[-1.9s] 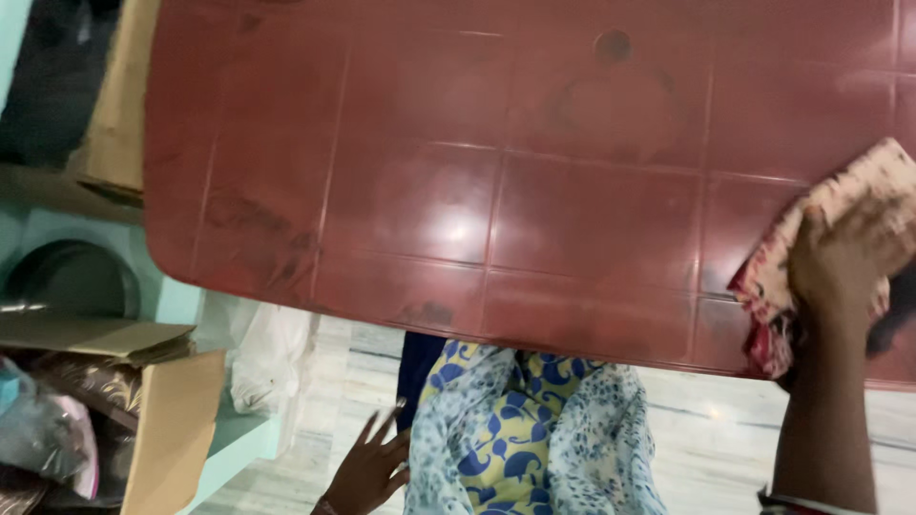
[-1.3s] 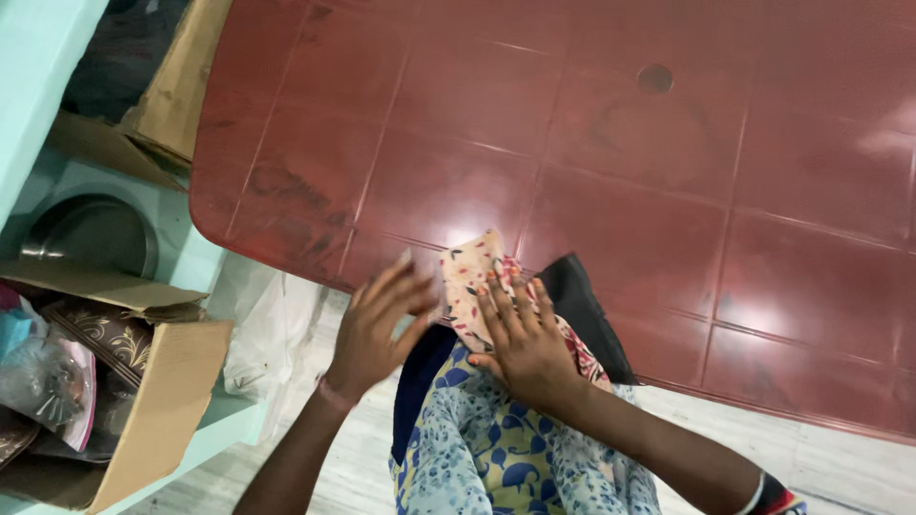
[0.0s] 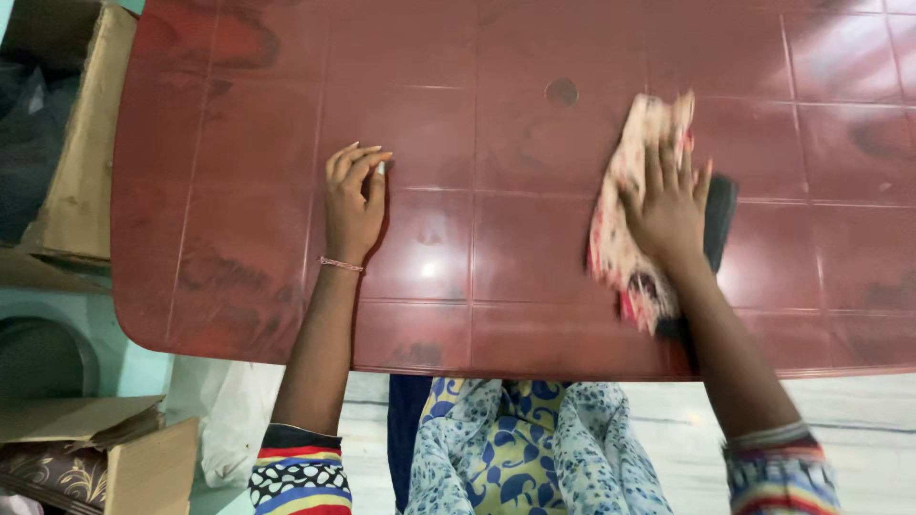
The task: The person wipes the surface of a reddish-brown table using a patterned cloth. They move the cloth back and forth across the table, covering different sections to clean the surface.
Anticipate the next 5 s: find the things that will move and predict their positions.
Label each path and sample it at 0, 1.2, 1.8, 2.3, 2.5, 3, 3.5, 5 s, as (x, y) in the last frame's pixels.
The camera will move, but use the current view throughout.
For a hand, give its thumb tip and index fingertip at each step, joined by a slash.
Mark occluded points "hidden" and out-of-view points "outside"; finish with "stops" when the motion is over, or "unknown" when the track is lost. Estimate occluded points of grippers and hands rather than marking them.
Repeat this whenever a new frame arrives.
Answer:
floral cloth with black border: (655, 215) (366, 347) (335, 228) (455, 140) (482, 174) (312, 307) (223, 248) (350, 339)
left hand: (380, 168)/(387, 157) (393, 296)/(331, 282) (343, 176)/(322, 143) (468, 94)/(470, 61) (505, 132)/(496, 94) (307, 261)/(252, 251) (218, 193)/(169, 164) (386, 339)/(380, 296)
right hand: (622, 182)/(657, 139) (568, 190)/(570, 165) (577, 189)/(575, 168) (567, 192)/(567, 171) (568, 191)/(567, 169) (575, 191)/(572, 161) stops

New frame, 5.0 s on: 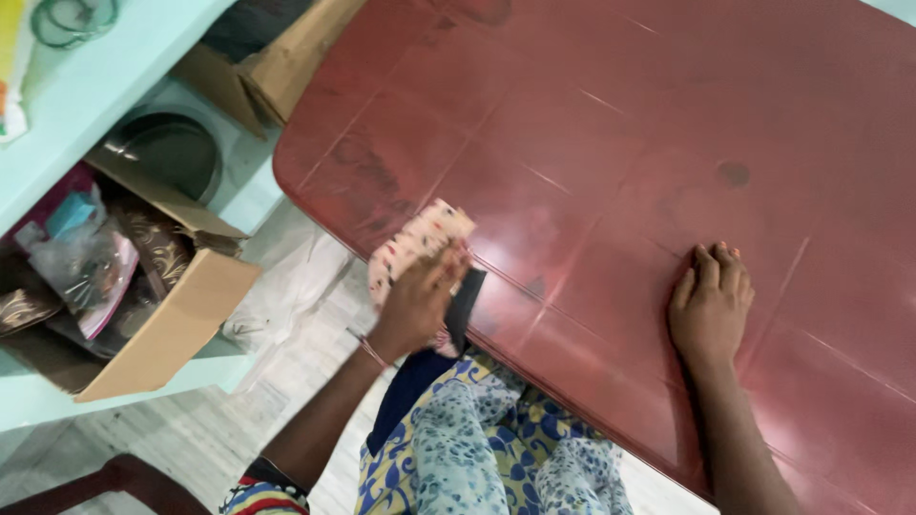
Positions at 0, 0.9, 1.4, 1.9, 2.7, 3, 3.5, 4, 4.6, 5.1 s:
floral cloth with black border: (422, 276) (578, 228) (708, 228) (726, 352) (464, 219) (538, 274) (707, 376) (505, 249) (735, 407) (777, 319)
left hand: (449, 294)/(467, 257) (653, 222)/(663, 173) (791, 223)/(804, 178) (808, 354)/(825, 311) (502, 173)/(486, 134) (582, 240)/(588, 205) (769, 379)/(805, 344) (554, 216)/(558, 179) (793, 415)/(818, 379) (720, 238)/(726, 195)
right hand: (691, 272)/(702, 249) (695, 269)/(706, 246) (873, 290)/(870, 283) (878, 290)/(872, 284) (851, 285)/(837, 281) (849, 280)/(841, 279) (855, 292)/(845, 287) (851, 275)/(847, 270) (847, 440)/(858, 412) (711, 278)/(783, 252)

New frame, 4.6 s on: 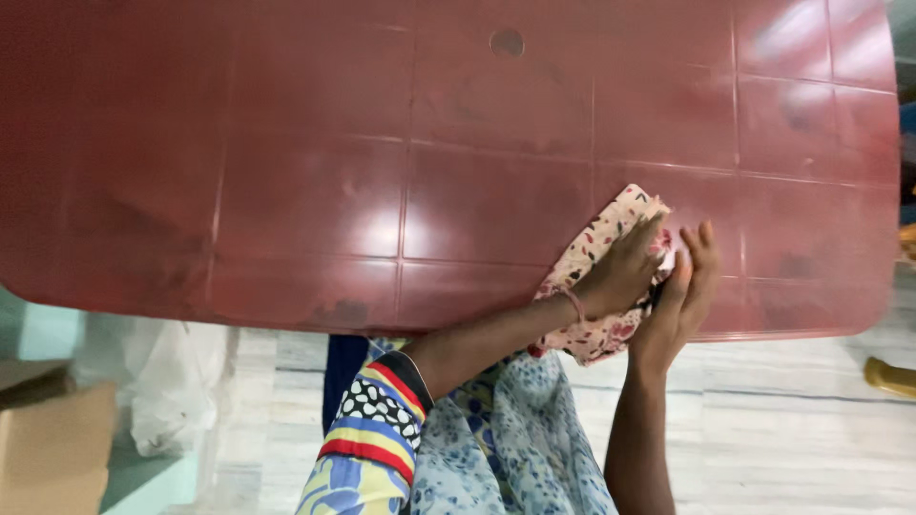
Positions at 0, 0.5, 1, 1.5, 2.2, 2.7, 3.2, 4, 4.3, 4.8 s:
floral cloth with black border: (608, 275) (605, 181) (719, 117) (772, 284) (652, 258) (734, 222) (837, 127) (775, 296) (505, 294) (665, 234)
left hand: (651, 258)/(656, 217) (524, 132)/(509, 87) (522, 129)/(512, 81) (529, 130)/(520, 85) (536, 132)/(526, 89) (562, 166)/(565, 120) (558, 164)/(564, 123) (554, 165)/(556, 125) (552, 161)/(556, 119) (542, 150)/(546, 118)
right hand: (679, 266)/(683, 234) (538, 171)/(585, 118) (684, 70)/(736, 50) (729, 268)/(783, 244) (592, 267)/(631, 220) (684, 207)/(720, 159) (804, 83)/(851, 58) (732, 292)/(784, 268) (446, 332)/(471, 286) (638, 214)/(655, 177)

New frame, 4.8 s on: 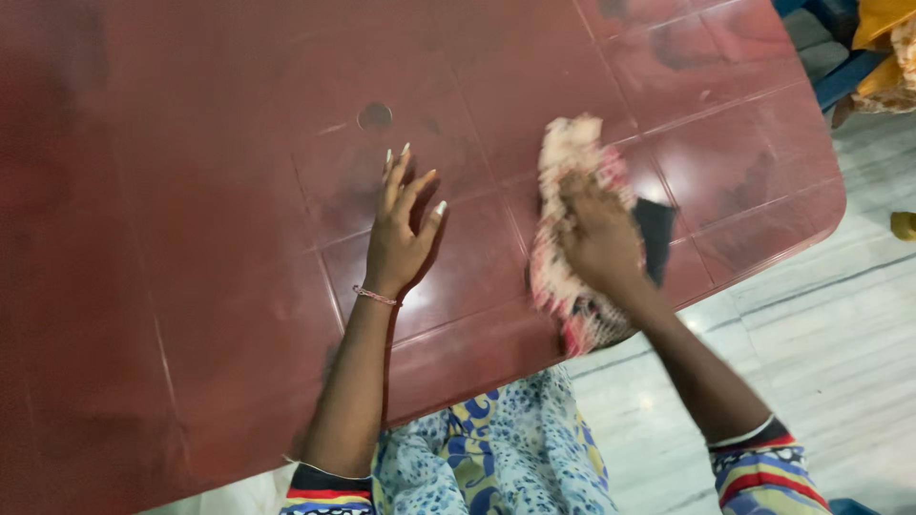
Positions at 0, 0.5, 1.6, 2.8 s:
floral cloth with black border: (594, 236) (784, 162) (781, 167) (507, 195)
left hand: (443, 207)/(436, 175) (464, 218)/(440, 174) (449, 207)/(429, 163) (438, 202)/(415, 164)
right hand: (563, 225)/(564, 185) (781, 107)/(821, 82) (788, 121)/(828, 99) (457, 191)/(462, 133)

